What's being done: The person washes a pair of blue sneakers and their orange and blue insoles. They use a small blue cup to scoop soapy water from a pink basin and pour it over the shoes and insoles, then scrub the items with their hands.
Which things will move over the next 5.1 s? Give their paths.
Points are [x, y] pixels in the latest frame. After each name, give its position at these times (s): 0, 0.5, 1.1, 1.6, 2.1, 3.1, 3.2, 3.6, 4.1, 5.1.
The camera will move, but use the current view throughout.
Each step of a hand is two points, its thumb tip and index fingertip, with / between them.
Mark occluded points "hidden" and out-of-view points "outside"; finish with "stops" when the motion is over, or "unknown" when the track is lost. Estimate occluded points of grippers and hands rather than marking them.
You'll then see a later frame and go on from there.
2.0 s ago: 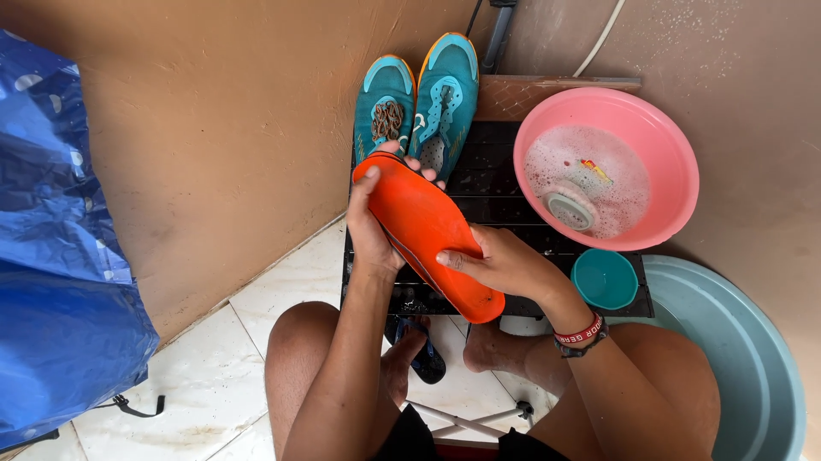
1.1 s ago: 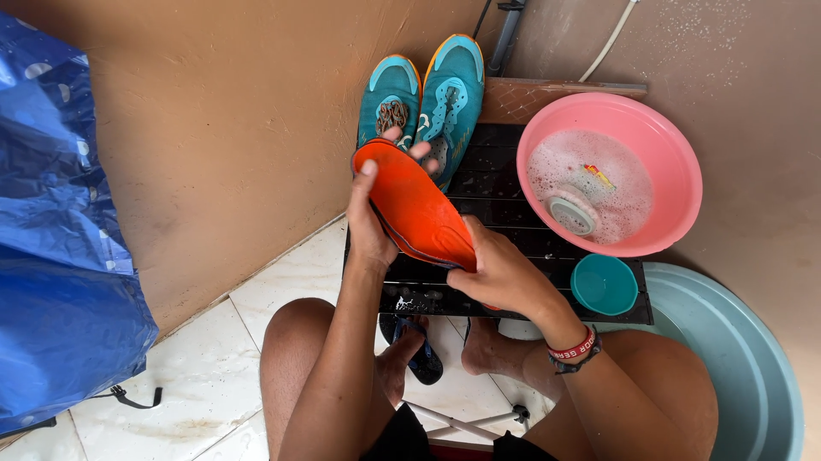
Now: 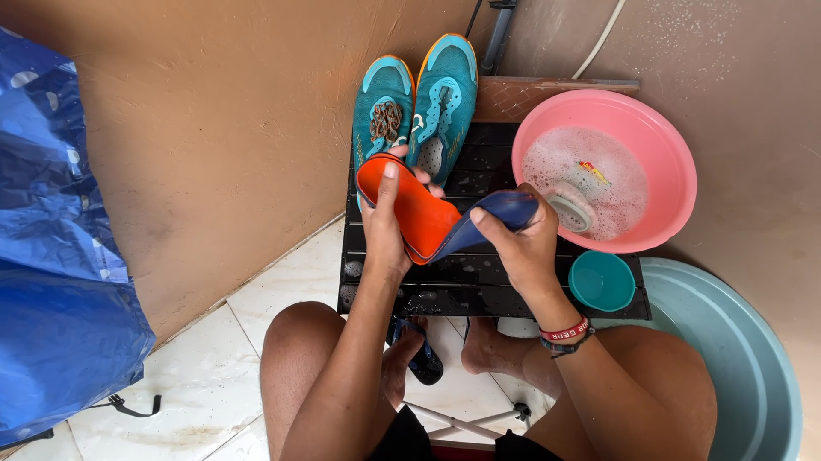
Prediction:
orange and blue insole: [428, 227] [435, 227] [445, 256] [441, 252] [465, 263] [440, 214] [442, 214] [444, 218] [427, 214] [451, 212]
orange and blue insole: [452, 238] [462, 234] [461, 249] [460, 247] [473, 245] [441, 210] [442, 211] [442, 211] [432, 220] [448, 212]
left hand: [395, 166]/[403, 148] [409, 172]/[429, 180] [405, 178]/[431, 223] [416, 167]/[433, 201] [471, 178]/[487, 192] [450, 201]/[451, 177] [458, 214]/[464, 198] [482, 217]/[477, 211] [431, 169]/[428, 184] [494, 203]/[482, 220]
right hand: [474, 212]/[496, 210] [507, 186]/[504, 193] [464, 211]/[462, 204] [471, 194]/[457, 204] [491, 191]/[471, 187] [447, 255]/[451, 205] [453, 249]/[447, 214] [447, 263]/[461, 247] [433, 237]/[451, 197] [445, 241]/[456, 242]

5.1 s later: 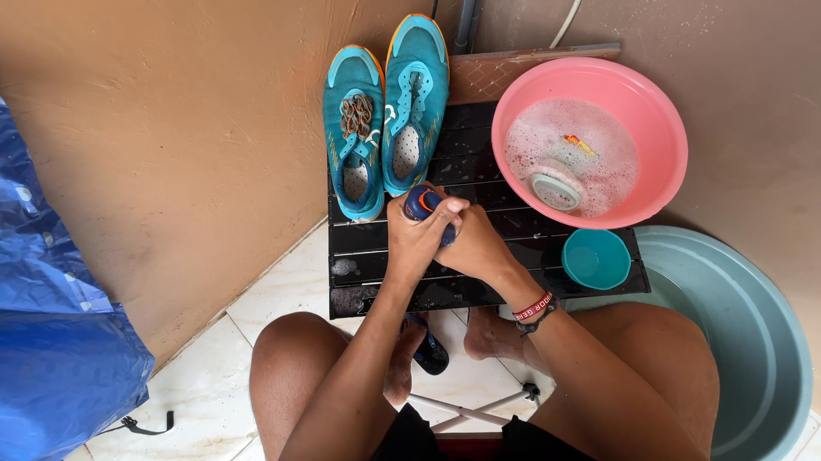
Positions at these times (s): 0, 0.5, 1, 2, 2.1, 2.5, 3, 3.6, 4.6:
orange and blue insole: [428, 207] [432, 205] [402, 200] [423, 208] [429, 211] [453, 214] [446, 210] [445, 210] [428, 197]
orange and blue insole: [426, 207] [428, 205] [414, 209] [419, 208] [424, 212] [449, 214] [445, 210] [445, 210] [432, 203]
left hand: [470, 196]/[459, 214] [461, 185]/[451, 236] [400, 160]/[411, 163] [437, 181]/[449, 210] [449, 184]/[457, 218] [488, 200]/[479, 229] [468, 184]/[461, 233] [469, 186]/[462, 236] [456, 171]/[431, 168]
right hand: [428, 237]/[439, 237] [411, 252]/[421, 241] [420, 231]/[436, 165] [426, 224]/[431, 183] [435, 236]/[438, 221] [439, 240]/[452, 230] [434, 246]/[443, 233] [428, 248]/[433, 240] [412, 246]/[424, 200]

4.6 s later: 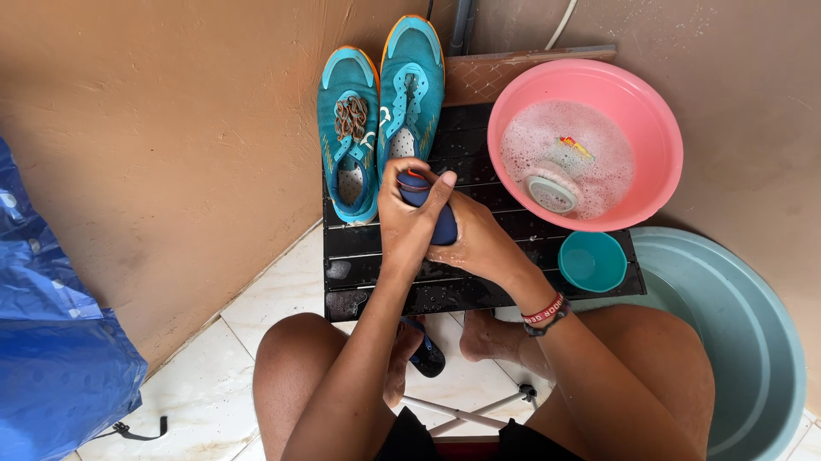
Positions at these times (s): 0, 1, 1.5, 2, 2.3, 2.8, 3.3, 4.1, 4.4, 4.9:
orange and blue insole: [423, 199] [438, 195] [514, 151] [489, 196] [481, 173] [503, 180] [568, 180] [487, 196] [490, 191] [478, 189]
orange and blue insole: [427, 205] [425, 211] [513, 159] [476, 193] [468, 172] [490, 175] [414, 156] [466, 179] [472, 186] [462, 184]
left hand: [451, 173]/[426, 170] [433, 191]/[416, 153] [389, 172]/[422, 151] [435, 207]/[475, 231] [443, 178]/[463, 185] [479, 216]/[469, 188] [398, 174]/[450, 166] [469, 212]/[487, 173] [478, 218]/[494, 172] [464, 206]/[489, 191]
right hand: [407, 248]/[419, 201] [456, 200]/[451, 190] [554, 131]/[551, 119] [506, 149]/[502, 134] [502, 147]/[512, 131] [503, 157]/[511, 161] [576, 142]/[575, 139] [521, 160]/[518, 173] [515, 156]/[515, 167] [513, 153]/[515, 163]

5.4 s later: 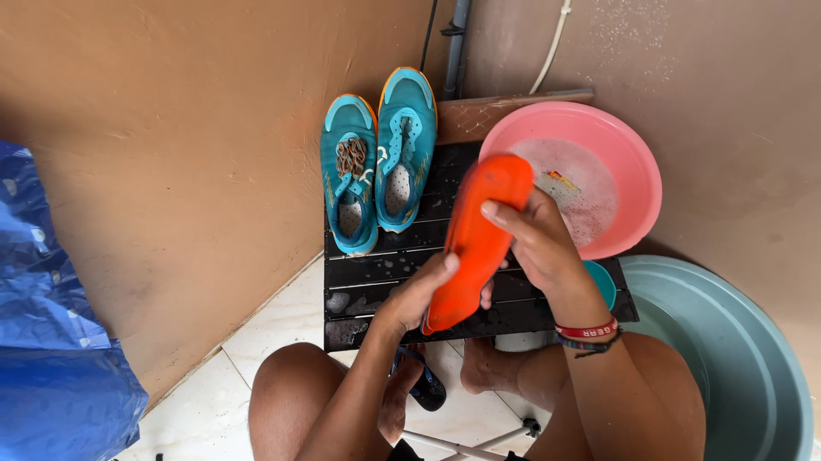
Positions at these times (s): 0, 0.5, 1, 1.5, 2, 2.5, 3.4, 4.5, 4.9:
orange and blue insole: [478, 243] [496, 274] [516, 261] [505, 254] [503, 200] [501, 212] [421, 234] [450, 243] [453, 220]
orange and blue insole: [470, 241] [489, 274] [498, 256] [485, 251] [488, 194] [492, 204] [429, 215] [456, 246] [461, 220]
left hand: [453, 256]/[498, 272] [459, 269]/[515, 303] [519, 304]/[478, 305] [478, 280]/[471, 292] [474, 256]/[455, 249] [454, 238]/[473, 238] [376, 199]/[430, 207] [464, 263]/[461, 238] [462, 228]/[456, 232]
right hand: [485, 209]/[488, 193] [537, 201]/[506, 183] [594, 175]/[563, 221] [564, 178]/[553, 217] [548, 167]/[554, 135] [563, 164]/[570, 130] [460, 252]/[458, 216] [452, 238]/[455, 209] [469, 221]/[478, 197]

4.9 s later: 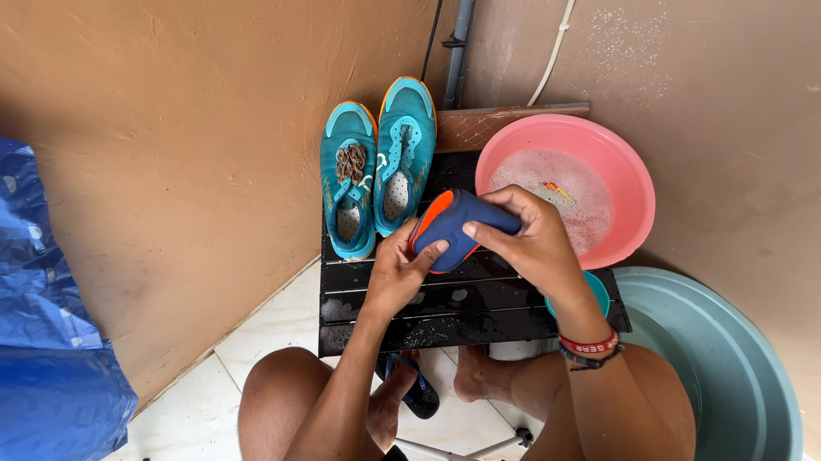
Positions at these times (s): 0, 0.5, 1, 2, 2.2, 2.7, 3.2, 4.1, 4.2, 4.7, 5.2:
orange and blue insole: [452, 228] [448, 204] [425, 232] [421, 201] [394, 215] [391, 259] [399, 275] [378, 207] [376, 213] [420, 125] [394, 164]
orange and blue insole: [459, 228] [453, 211] [430, 234] [420, 200] [390, 205] [394, 233] [411, 239] [373, 211] [371, 214] [295, 193] [294, 191]
left hand: [460, 236]/[453, 240] [429, 229]/[418, 209] [446, 247]/[426, 216] [345, 205]/[336, 185] [311, 201]/[304, 180] [370, 214]/[356, 188] [356, 204]/[395, 216] [333, 191]/[351, 173] [328, 194]/[345, 177] [251, 202]/[233, 185] [248, 194]/[233, 175]
right hand: [466, 229]/[476, 206] [480, 227]/[503, 173] [430, 275]/[435, 211] [494, 216]/[504, 185] [468, 231]/[468, 200] [403, 238]/[407, 221] [401, 231]/[403, 227] [397, 208]/[413, 178] [407, 209]/[418, 197] [443, 116]/[453, 109] [410, 144]/[420, 149]

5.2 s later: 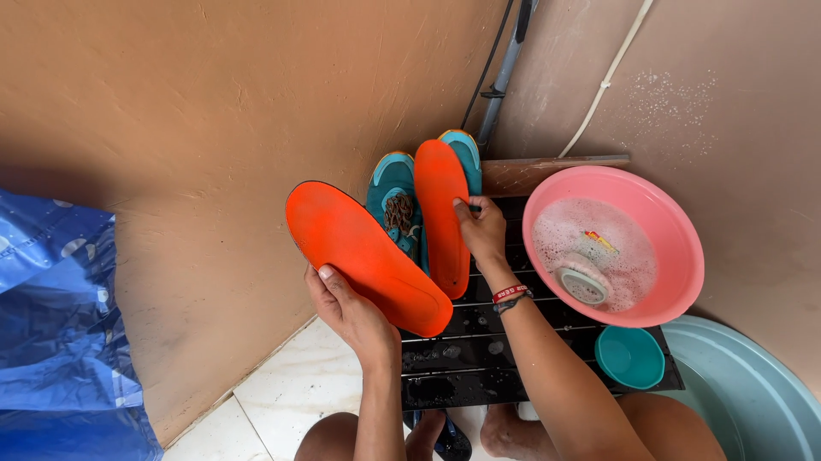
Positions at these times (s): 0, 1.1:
orange and blue insole: [443, 218] [441, 199]
orange and blue insole: [366, 259] [388, 240]
left hand: [323, 264]/[304, 241] [304, 276]/[298, 256]
right hand: [458, 198]/[465, 201] [403, 228]/[413, 240]

